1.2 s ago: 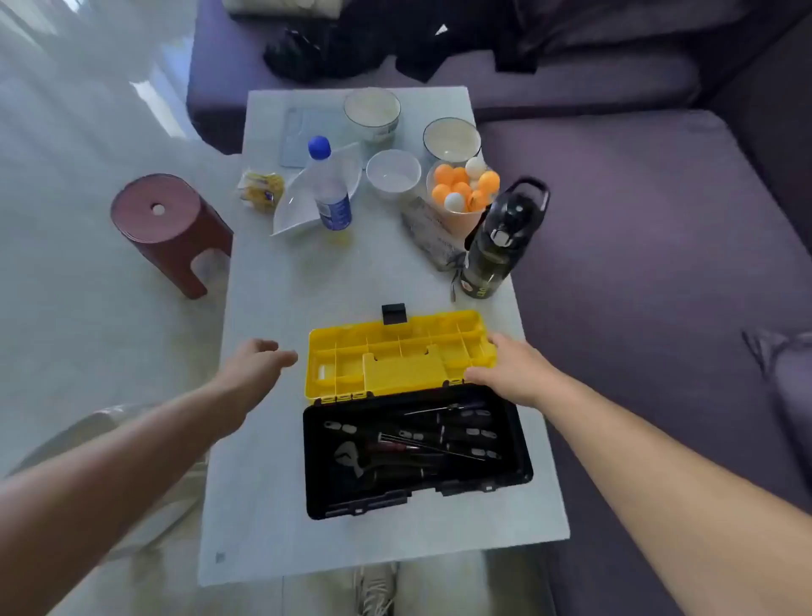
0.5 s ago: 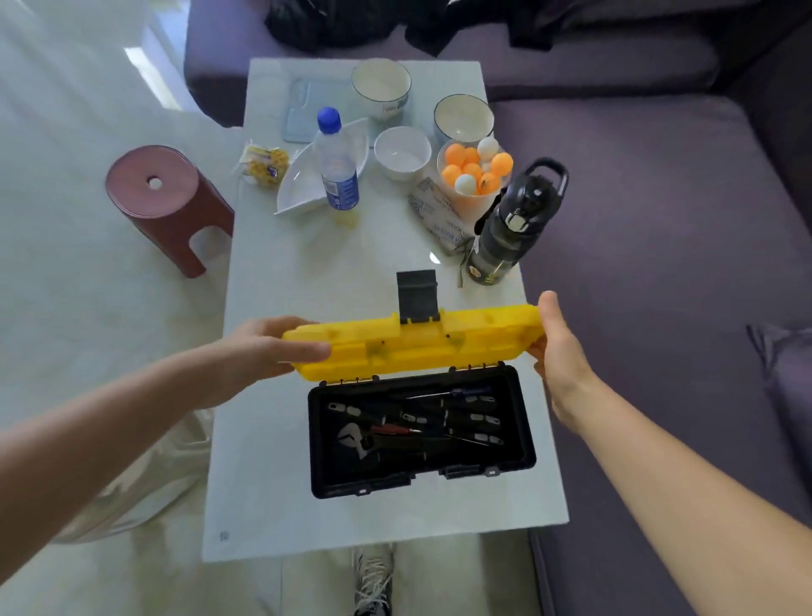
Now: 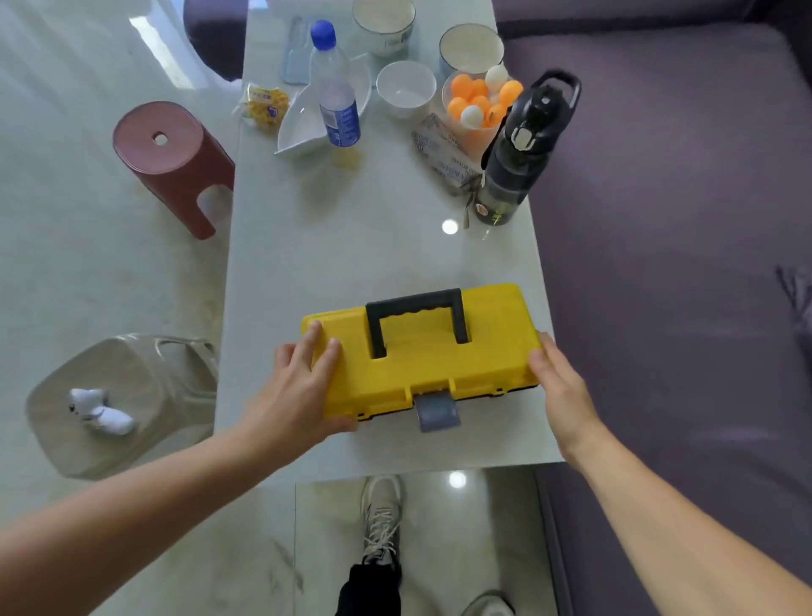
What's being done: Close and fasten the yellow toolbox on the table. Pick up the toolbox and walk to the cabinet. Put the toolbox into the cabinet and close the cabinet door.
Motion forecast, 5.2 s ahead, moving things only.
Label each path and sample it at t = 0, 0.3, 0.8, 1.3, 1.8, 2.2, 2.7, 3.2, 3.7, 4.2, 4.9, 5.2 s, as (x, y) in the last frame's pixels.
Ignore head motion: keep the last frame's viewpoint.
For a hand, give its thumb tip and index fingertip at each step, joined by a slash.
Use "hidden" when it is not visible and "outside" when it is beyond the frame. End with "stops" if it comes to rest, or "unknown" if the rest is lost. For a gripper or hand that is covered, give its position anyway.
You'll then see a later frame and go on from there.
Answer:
yellow and black toolbox: (421, 353) (422, 351) (427, 349) (423, 341) (416, 343) (440, 385) hidden hidden hidden hidden hidden hidden
left hand: (355, 432)/(334, 344) (349, 434)/(326, 357) (366, 417)/(357, 302) (370, 413)/(357, 301) (434, 333)/(444, 310) (491, 366)/(488, 356) unknown
right hand: (529, 347)/(532, 325) (527, 350)/(543, 338) (423, 384)/(420, 388) (427, 375)/(422, 380) (456, 348)/(492, 306) (490, 366)/(535, 313) unknown

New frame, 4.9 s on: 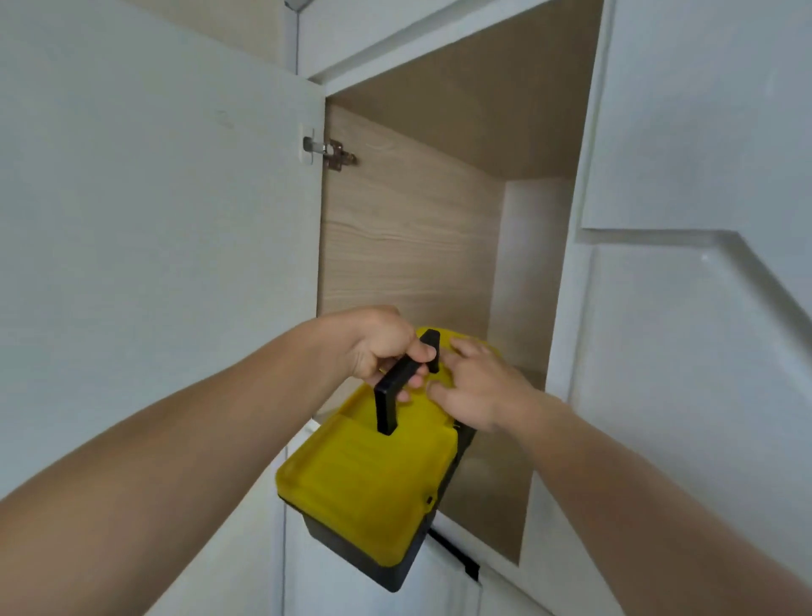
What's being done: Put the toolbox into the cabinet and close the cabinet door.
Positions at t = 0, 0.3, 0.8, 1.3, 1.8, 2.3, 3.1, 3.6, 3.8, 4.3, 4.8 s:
yellow and black toolbox: (387, 451) (403, 417) (415, 412) (440, 399) (478, 382) (467, 385) (376, 380) (376, 380) (376, 380) hidden hidden
white cabinet door: (146, 241) (146, 241) (146, 241) (146, 241) (146, 241) (146, 241) (95, 252) outside (72, 154) (383, 273) (413, 277)
left hand: (431, 358)/(425, 369) (443, 354)/(439, 365) (424, 352)/(429, 343) (417, 428)/(429, 380) (451, 411)/(471, 359) (419, 440)/(398, 374) outside outside (206, 547)/(174, 415) (470, 526)/(483, 402) (505, 497)/(523, 388)
right hand: (423, 379)/(432, 345) (435, 378)/(453, 371) (409, 408)/(441, 386) (417, 411)/(434, 378) (458, 394)/(475, 363) (463, 395)/(472, 368) (119, 319)/(131, 268) (18, 283)/(13, 192) (110, 263)/(112, 169) (477, 305)/(477, 260) (527, 304)/(512, 256)

